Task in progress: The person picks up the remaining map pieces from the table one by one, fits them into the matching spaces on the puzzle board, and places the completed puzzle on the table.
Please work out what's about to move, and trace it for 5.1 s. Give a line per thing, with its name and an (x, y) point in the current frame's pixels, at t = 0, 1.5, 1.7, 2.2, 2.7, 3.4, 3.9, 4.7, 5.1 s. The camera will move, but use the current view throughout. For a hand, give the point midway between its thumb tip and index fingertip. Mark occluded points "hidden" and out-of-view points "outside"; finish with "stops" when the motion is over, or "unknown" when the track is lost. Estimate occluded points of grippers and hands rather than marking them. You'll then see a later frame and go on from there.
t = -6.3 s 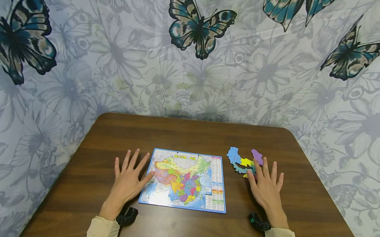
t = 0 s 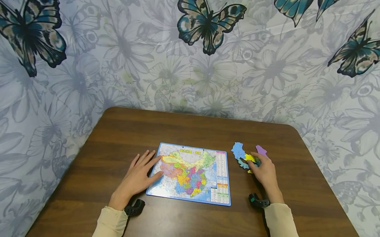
large yellow map piece: (250, 158) (254, 158) (253, 158) (249, 158) (247, 159) (246, 159) (246, 159) (243, 156) (240, 155)
right hand: (251, 158) (256, 159) (255, 159) (251, 159) (249, 160) (247, 160) (247, 160) (244, 157) (241, 157)

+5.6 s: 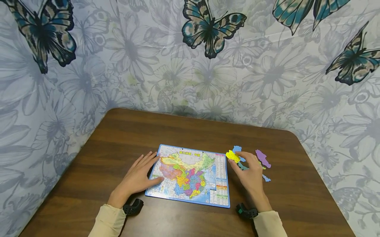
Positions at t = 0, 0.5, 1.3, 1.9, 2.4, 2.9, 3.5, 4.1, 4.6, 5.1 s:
large yellow map piece: (233, 156) (226, 157) (213, 158) (207, 159) (200, 159) (194, 160) (187, 163) (181, 166) (178, 168) (176, 171)
right hand: (234, 159) (225, 159) (213, 161) (206, 161) (199, 161) (193, 163) (185, 166) (179, 169) (176, 170) (173, 173)

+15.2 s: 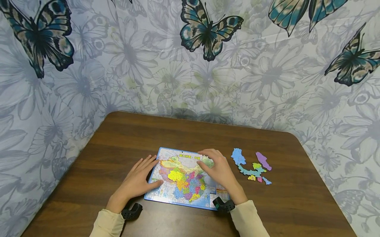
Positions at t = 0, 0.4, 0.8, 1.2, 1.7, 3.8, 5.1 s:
right hand: (197, 159) (207, 155) (215, 153) (224, 150) (237, 146) (264, 158) (264, 161)

